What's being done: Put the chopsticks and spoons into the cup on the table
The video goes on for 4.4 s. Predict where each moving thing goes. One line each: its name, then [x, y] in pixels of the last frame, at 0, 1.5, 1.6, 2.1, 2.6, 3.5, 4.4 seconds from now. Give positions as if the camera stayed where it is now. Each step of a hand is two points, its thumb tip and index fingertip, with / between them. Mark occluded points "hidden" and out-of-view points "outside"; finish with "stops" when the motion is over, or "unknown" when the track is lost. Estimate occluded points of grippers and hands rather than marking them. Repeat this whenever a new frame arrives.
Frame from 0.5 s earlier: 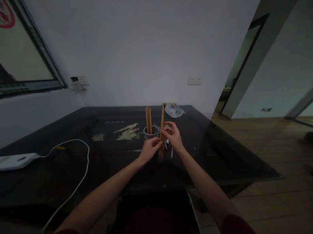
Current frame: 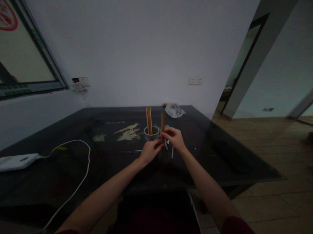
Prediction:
bunch of wooden chopsticks: [162, 134] [164, 133] [164, 134] [165, 134] [165, 134] [161, 112] [154, 122]
left hand: [163, 145]/[163, 145] [154, 136]/[157, 135] [150, 132]/[152, 129] [156, 141]/[146, 125] [156, 143]/[150, 130] stops
right hand: [161, 134]/[163, 134] [162, 135]/[163, 134] [162, 135]/[163, 134] [163, 134]/[164, 133] [163, 133]/[164, 132] [159, 108]/[161, 110] [151, 121]/[154, 122]

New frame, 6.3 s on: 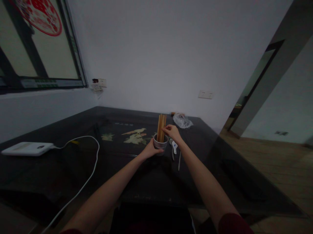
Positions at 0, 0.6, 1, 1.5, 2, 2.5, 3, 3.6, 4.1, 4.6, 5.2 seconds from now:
left hand: [164, 151]/[159, 138] [163, 151]/[159, 138] [163, 151]/[158, 138] [163, 151]/[159, 138] [163, 151]/[159, 138] [163, 151]/[159, 138] [163, 151]/[158, 137] [164, 152]/[159, 138] [164, 150]/[158, 135] [162, 142]/[154, 128] [174, 149]/[177, 147]
right hand: [162, 128]/[164, 130] [163, 127]/[165, 130] [163, 128]/[163, 130] [163, 130]/[163, 131] [163, 130]/[163, 130] [163, 131]/[163, 131] [162, 130]/[164, 132] [179, 137]/[178, 141] [183, 140]/[182, 145] [183, 141]/[181, 145] [184, 143]/[182, 147]

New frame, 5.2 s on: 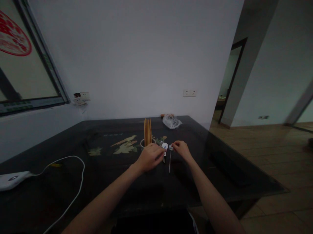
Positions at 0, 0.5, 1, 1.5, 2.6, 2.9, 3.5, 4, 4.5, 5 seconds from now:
long thin metal spoon: [170, 158] [169, 162] [170, 161] [174, 157] [140, 127] [142, 131] [145, 137] [144, 138] stops
left hand: [159, 152]/[162, 149] [173, 148]/[172, 148] [173, 152]/[172, 150] [176, 152]/[174, 150] [140, 122]/[138, 125] [143, 127]/[141, 130] [145, 133]/[144, 135] [146, 136]/[144, 137] [145, 136]/[144, 139] [145, 137]/[144, 140]
right hand: [172, 144]/[172, 148] [176, 146]/[175, 148] [176, 150]/[177, 151] [182, 146]/[182, 148] [153, 157]/[156, 141] [148, 157]/[151, 139] stops

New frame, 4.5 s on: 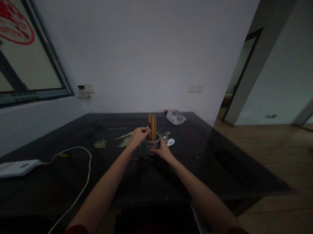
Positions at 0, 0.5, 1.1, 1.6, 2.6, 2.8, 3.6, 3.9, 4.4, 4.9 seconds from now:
left hand: [150, 131]/[149, 133] [150, 131]/[148, 134] [150, 131]/[148, 136] [150, 132]/[147, 136] [150, 127]/[149, 131] [149, 127]/[149, 132] [157, 128]/[156, 132] [178, 141]/[176, 140] [175, 150]/[174, 148] [165, 162]/[163, 166]
right hand: [151, 150]/[156, 135] [151, 150]/[156, 135] [151, 151]/[156, 135] [151, 151]/[156, 135] [151, 150]/[156, 134] [151, 150]/[155, 134] [172, 143]/[170, 138] [177, 143]/[176, 145] [177, 147]/[176, 148] [173, 140]/[175, 139]

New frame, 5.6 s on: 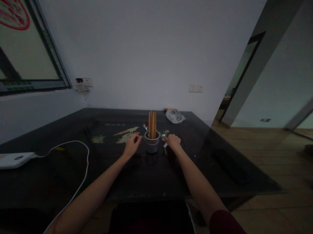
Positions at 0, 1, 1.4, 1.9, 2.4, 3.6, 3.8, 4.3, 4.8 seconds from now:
white soup spoon: [166, 144] [168, 128] [169, 119] [158, 123] [151, 132] [152, 135] stops
left hand: [142, 137]/[140, 141] [154, 148]/[149, 138] stops
right hand: [165, 138]/[170, 138] [172, 137]/[172, 137] [169, 121]/[170, 122] [159, 123]/[160, 124] [151, 131]/[153, 132] [155, 133]/[155, 132] [156, 132]/[156, 132] [159, 130]/[159, 132] [167, 139]/[167, 142]

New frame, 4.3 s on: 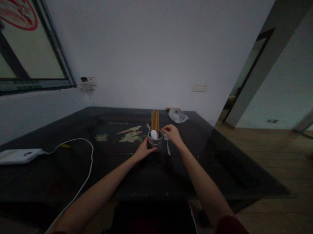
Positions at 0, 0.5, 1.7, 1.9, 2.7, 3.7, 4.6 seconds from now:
shorter metal spoon: [167, 144] [167, 144] [176, 137] [178, 132] [161, 144] [163, 119] [166, 132]
left hand: [157, 148]/[153, 138] [156, 148]/[152, 137] [147, 138]/[149, 137] [150, 141]/[151, 140] [153, 141]/[153, 142] [156, 116]/[155, 117] [159, 130]/[157, 132]
right hand: [162, 130]/[162, 131] [170, 139]/[171, 142] [175, 138]/[175, 139] [171, 131]/[173, 133] [155, 144]/[155, 144] [161, 138]/[164, 132] [154, 146]/[158, 135]

